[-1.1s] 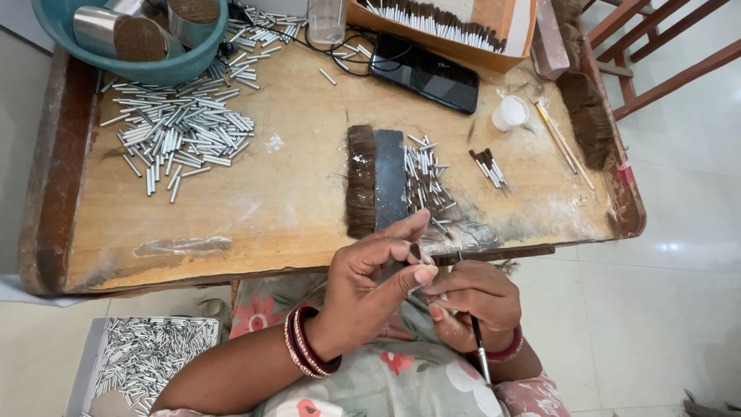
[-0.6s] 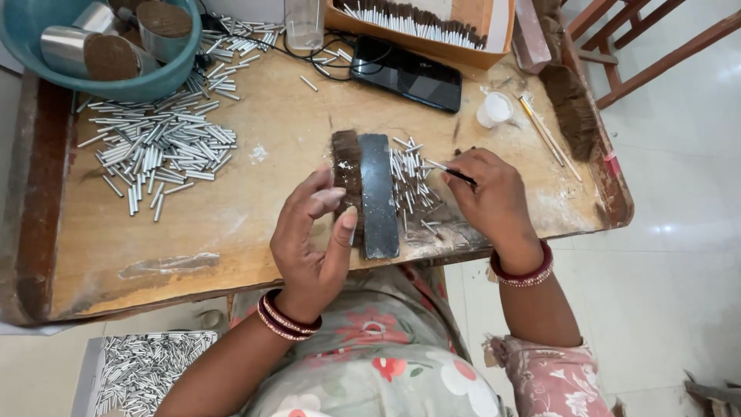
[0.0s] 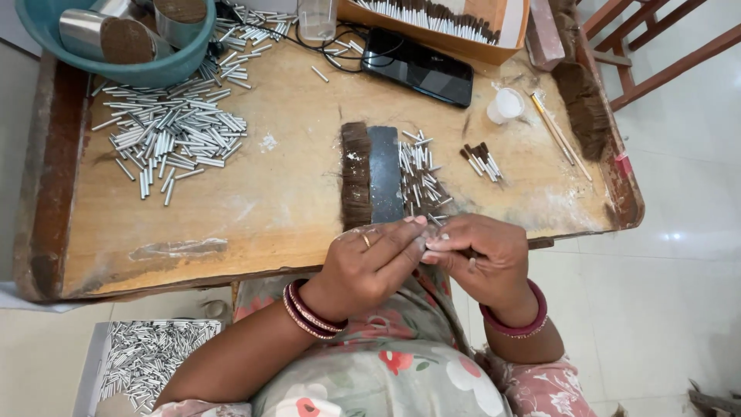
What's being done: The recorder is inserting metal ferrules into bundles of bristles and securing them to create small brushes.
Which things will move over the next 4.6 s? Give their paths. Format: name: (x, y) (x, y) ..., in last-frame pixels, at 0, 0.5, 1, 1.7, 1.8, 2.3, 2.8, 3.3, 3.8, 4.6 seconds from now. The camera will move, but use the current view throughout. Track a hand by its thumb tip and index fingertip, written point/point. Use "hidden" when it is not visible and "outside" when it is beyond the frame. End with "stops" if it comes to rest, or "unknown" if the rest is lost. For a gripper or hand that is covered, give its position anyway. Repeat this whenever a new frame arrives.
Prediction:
thin black-handled tool with metal tip: (461, 250) (421, 242) (440, 274) (466, 308) (468, 312) (456, 245) (476, 188) (459, 176) (455, 241) (416, 245)
metal ferrule with brown bristles: (425, 235) (379, 220) (404, 251) (417, 260) (418, 257) (429, 234) (456, 175) (453, 171) stops
metal ferrule with brown bristles: hidden hidden hidden hidden hidden hidden hidden hidden (409, 233) (374, 224)
left hand: (412, 256)/(419, 237) (377, 223)/(379, 221) (409, 261)/(400, 258) (421, 279)/(418, 271) (420, 274)/(417, 269) (387, 226)/(385, 219) (323, 205)/(314, 190) (348, 211)/(341, 197) (394, 235)/(392, 226) (372, 227)/(377, 225)
right hand: (425, 255)/(437, 242) (425, 244)/(432, 232) (418, 270)/(427, 252) (427, 281)/(436, 271) (430, 287)/(439, 279) (431, 241)/(434, 223) (469, 186)/(472, 182) (450, 185)/(452, 178) (420, 251)/(431, 211) (422, 249)/(426, 238)

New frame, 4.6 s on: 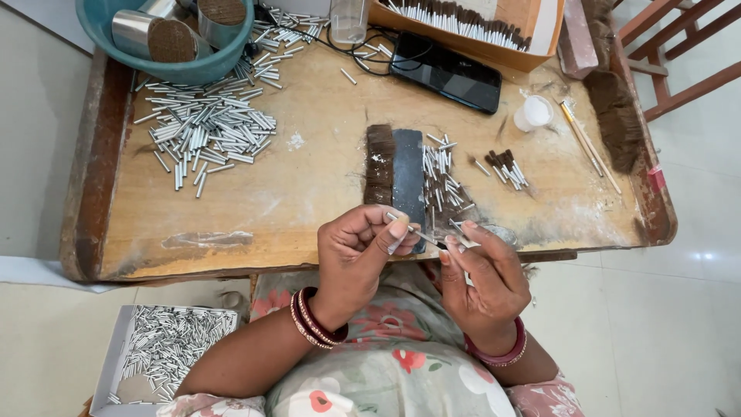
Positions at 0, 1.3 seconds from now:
thin black-handled tool with metal tip: (440, 244) (468, 298)
metal ferrule with brown bristles: (398, 221) (429, 252)
left hand: (397, 225)/(402, 222) (424, 256)/(429, 255)
right hand: (446, 249)/(451, 239) (440, 256)/(447, 260)

